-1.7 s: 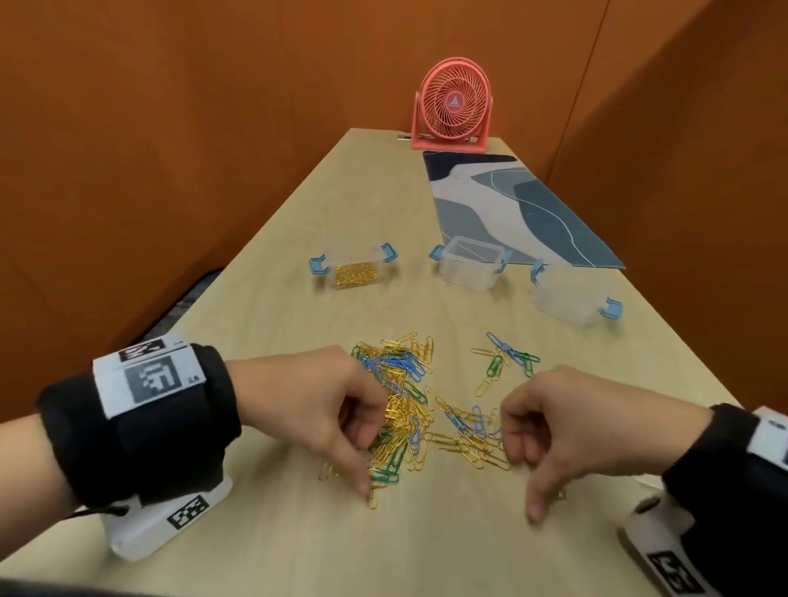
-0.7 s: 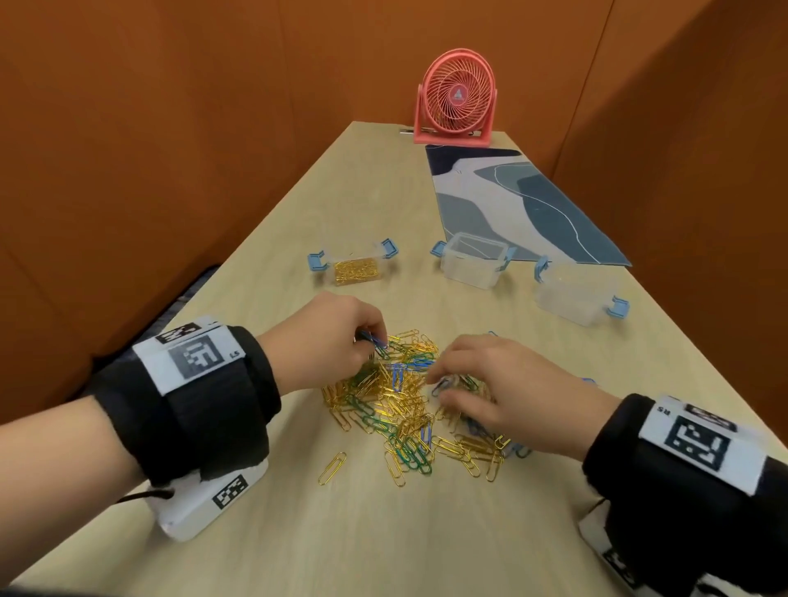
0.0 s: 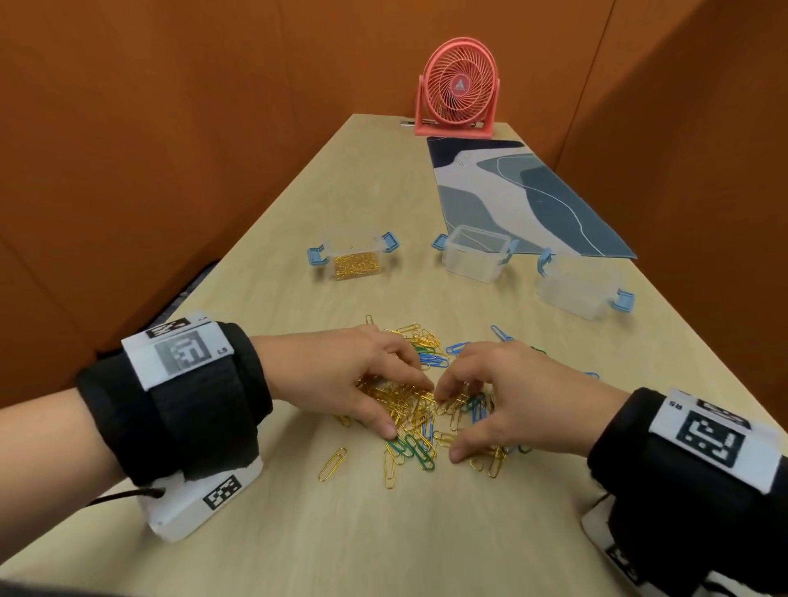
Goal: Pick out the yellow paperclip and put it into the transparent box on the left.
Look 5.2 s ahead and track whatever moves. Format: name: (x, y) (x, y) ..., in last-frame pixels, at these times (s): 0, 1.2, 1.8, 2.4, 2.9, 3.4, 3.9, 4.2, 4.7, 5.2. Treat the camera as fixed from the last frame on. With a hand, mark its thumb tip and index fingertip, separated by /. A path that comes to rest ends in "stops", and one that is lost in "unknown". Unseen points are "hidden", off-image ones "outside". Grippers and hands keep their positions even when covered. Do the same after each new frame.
pile of mixed-colour paperclips: (416, 406) (392, 404) (396, 402) (401, 410) (390, 405) (379, 408) (381, 409) (407, 404) stops
bunch of yellow paperclips: hidden hidden hidden hidden (328, 337) (299, 355) (282, 357) (325, 371) (336, 242) (354, 263)
left hand: (405, 429)/(442, 382) (387, 363)/(366, 373) (384, 407)/(415, 353) (395, 375)/(396, 371) (343, 310)/(346, 321) (336, 333)/(330, 347) (323, 337)/(295, 352) (352, 337)/(366, 373) (352, 225)/(362, 241) (345, 186)/(359, 215)
right hand: (436, 455)/(423, 398) (420, 390)/(405, 378) (412, 409)/(408, 370) (419, 394)/(411, 367) (397, 421)/(378, 388) (361, 402)/(341, 358) (370, 397)/(362, 385) (365, 347)/(358, 346) (472, 357)/(452, 358) (547, 369)/(538, 353)

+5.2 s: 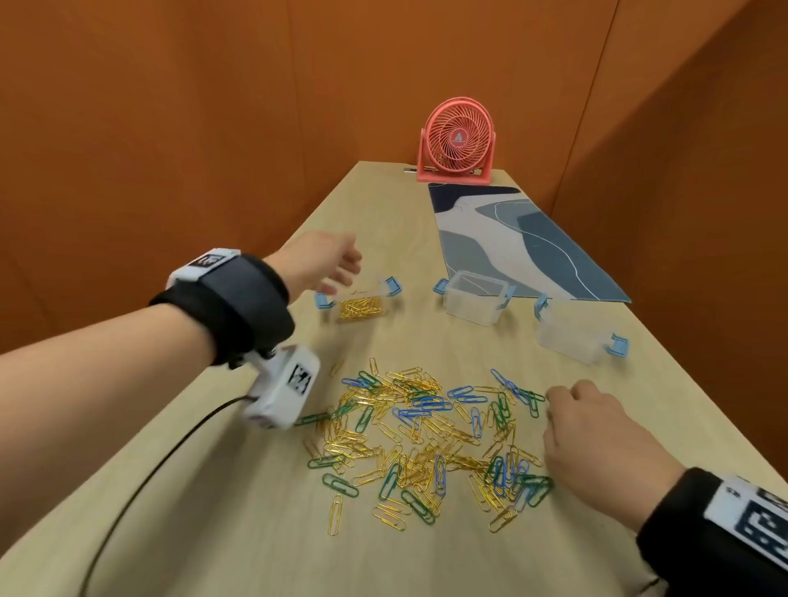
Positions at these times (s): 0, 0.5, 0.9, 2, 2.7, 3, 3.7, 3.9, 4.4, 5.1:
pile of mixed-colour paperclips: (419, 441) (419, 441) (422, 451) (434, 457) (441, 473) (435, 481) (459, 467) (465, 470) (462, 481) (429, 476)
left hand: (353, 237)/(365, 262) (360, 342)/(370, 346) (414, 386)/(413, 378) (418, 450)/(414, 434) (451, 462)/(453, 443) (460, 386)/(461, 426) (488, 534)/(472, 451) (484, 554)/(481, 440) (467, 479)/(478, 473) (440, 473)/(421, 465)
right hand: (547, 414)/(537, 397) (529, 405)/(500, 379) (495, 405)/(468, 387) (466, 480)/(467, 437) (479, 448)/(480, 450) (460, 418)/(454, 419) (496, 574)/(449, 431) (487, 526)/(464, 446) (468, 506)/(476, 466) (455, 503)/(451, 465)

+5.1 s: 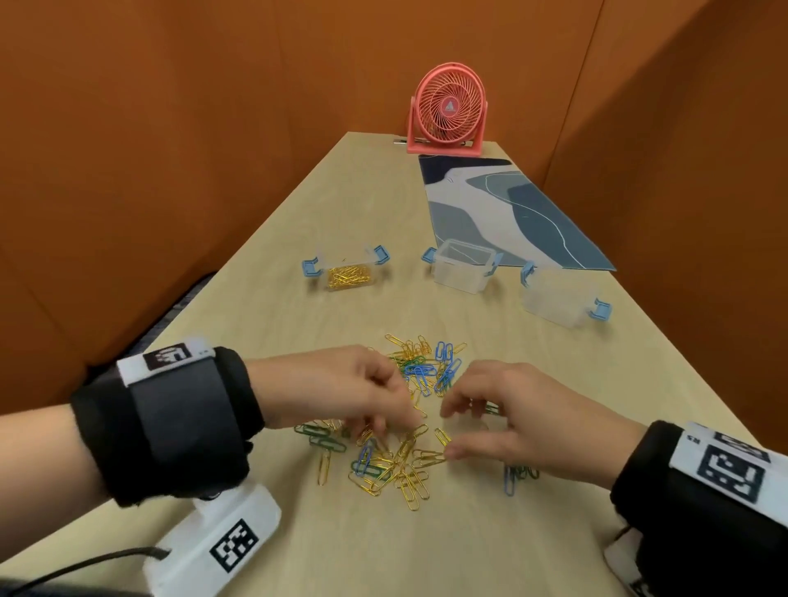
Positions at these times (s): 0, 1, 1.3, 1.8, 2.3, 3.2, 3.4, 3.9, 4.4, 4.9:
pile of mixed-colour paperclips: (412, 431) (402, 432) (402, 432) (392, 411) (394, 410) (384, 414) (389, 410) (394, 409) stops
bunch of yellow paperclips: hidden (354, 396) (371, 375) hidden hidden hidden hidden hidden (468, 325) (484, 347)
left hand: (424, 427)/(406, 420) (383, 361)/(397, 395) (402, 344)/(400, 365) (403, 344)/(405, 324) (406, 356)/(420, 333) (368, 295)/(364, 309) (345, 294)/(332, 298) (388, 328)/(377, 329) (415, 270)/(418, 280) (410, 360)/(409, 334)
right hand: (438, 455)/(435, 421) (426, 387)/(410, 387) (430, 337)/(406, 336) (438, 372)/(428, 375) (425, 352)/(412, 348) (412, 363)/(390, 355) (445, 347)/(429, 348) (416, 300)/(393, 327) (464, 302)/(437, 307) (466, 320)/(456, 334)

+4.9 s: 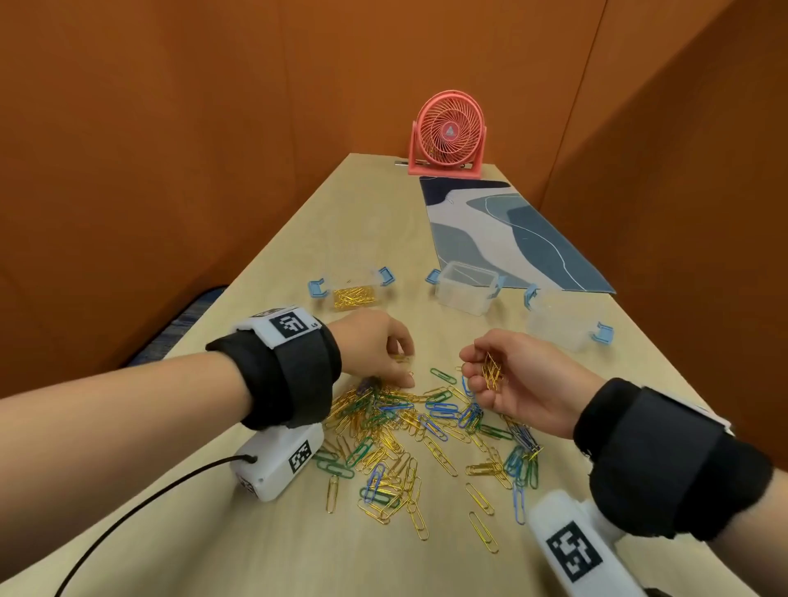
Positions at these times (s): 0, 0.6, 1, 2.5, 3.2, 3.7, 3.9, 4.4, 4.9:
pile of mixed-colour paperclips: (404, 436) (415, 444) (407, 447) (437, 440) (437, 440) (395, 442) (405, 445) (394, 453) (391, 445)
bunch of yellow paperclips: (492, 372) (478, 395) (496, 391) (436, 359) (349, 261) (356, 294) hidden hidden hidden
left hand: (417, 382)/(414, 356) (466, 370)/(468, 364) (426, 437)/(428, 377) (439, 323)/(464, 331) (353, 215)/(366, 248) (371, 353)/(386, 359) (393, 398)/(398, 396) (373, 448)/(393, 416) (378, 383)/(379, 389)
right hand: (473, 344)/(464, 358) (468, 354)/(437, 385) (485, 349)/(461, 377) (428, 294)/(401, 329) (514, 588)/(507, 518) (463, 448)/(463, 453) (477, 444)/(490, 415) (418, 483)/(394, 437) (450, 407)/(460, 420)

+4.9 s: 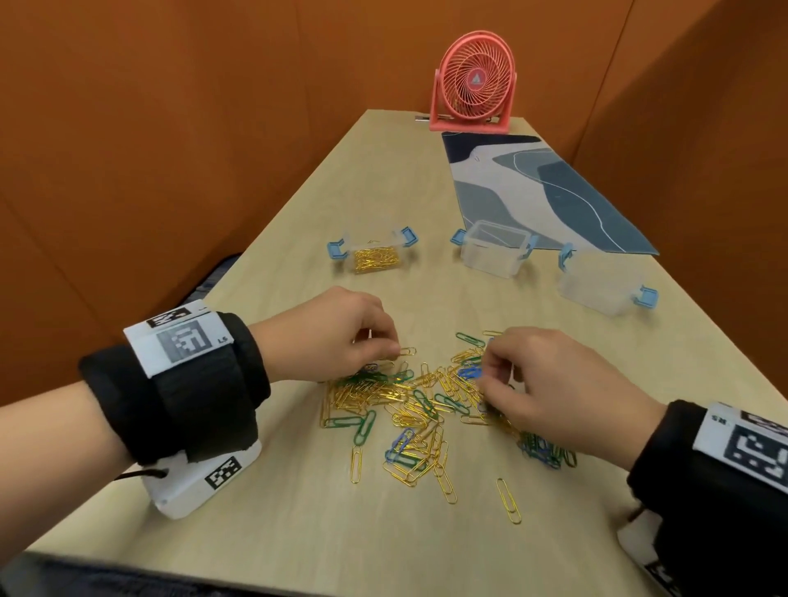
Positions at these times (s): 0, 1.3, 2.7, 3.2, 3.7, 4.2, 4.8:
pile of mixed-colour paperclips: (416, 409) (410, 411) (416, 412) (421, 426) (407, 428) (398, 419) (399, 447)
bunch of yellow paperclips: hidden hidden hidden hidden hidden (348, 357) (375, 397)
left hand: (403, 346)/(403, 352) (396, 356)/(390, 354) (406, 419)/(417, 362) (399, 418)/(436, 405) (386, 381)/(399, 385) (364, 342)/(386, 353) (395, 360)/(415, 392)
right hand: (479, 371)/(490, 385) (429, 395)/(426, 371) (429, 415)/(421, 368) (422, 461)/(408, 390) (418, 476)/(395, 413) (404, 448)/(391, 417) (399, 372)/(395, 375)

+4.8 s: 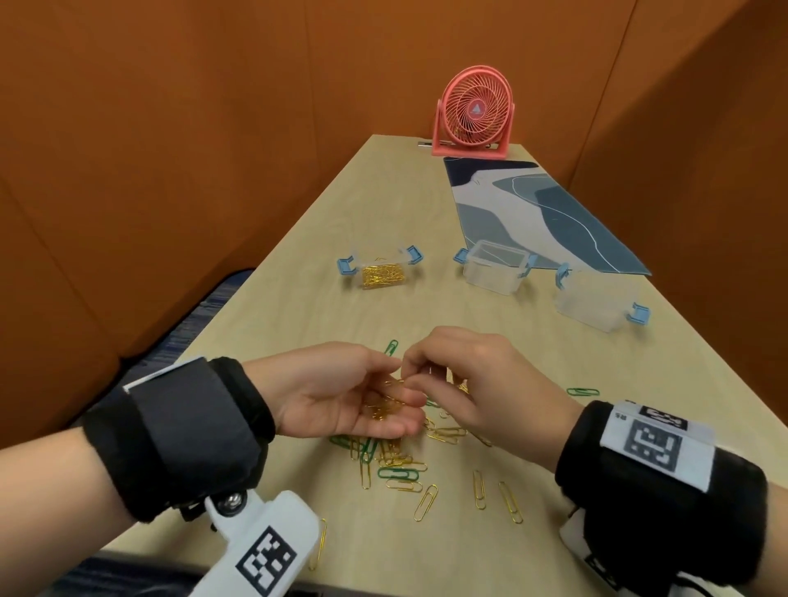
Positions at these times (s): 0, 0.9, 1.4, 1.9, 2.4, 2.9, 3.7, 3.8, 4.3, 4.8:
pile of mixed-colour paperclips: (409, 448) (409, 448) (415, 409) (427, 404) (440, 405) (442, 402) (448, 410) (448, 408) (459, 417) (451, 421)
bunch of yellow paperclips: (383, 405) (386, 273) hidden hidden hidden hidden hidden hidden hidden hidden
left hand: (403, 368)/(422, 399) (380, 187)/(383, 219) (324, 544)/(340, 527) (388, 379)/(386, 366) (411, 417)/(417, 385) (389, 334)/(396, 336) (416, 429)/(419, 396) (417, 408)/(419, 379) (446, 439)/(470, 405) (438, 446)/(463, 409)
right hand: (409, 378)/(404, 381) (400, 511)/(360, 508) (438, 471)/(415, 436) (470, 440)/(470, 421) (465, 425)/(456, 393) (513, 368)/(497, 372) (466, 432)/(452, 392) (472, 416)/(466, 383) (472, 443)/(468, 390) (463, 439)/(453, 412)

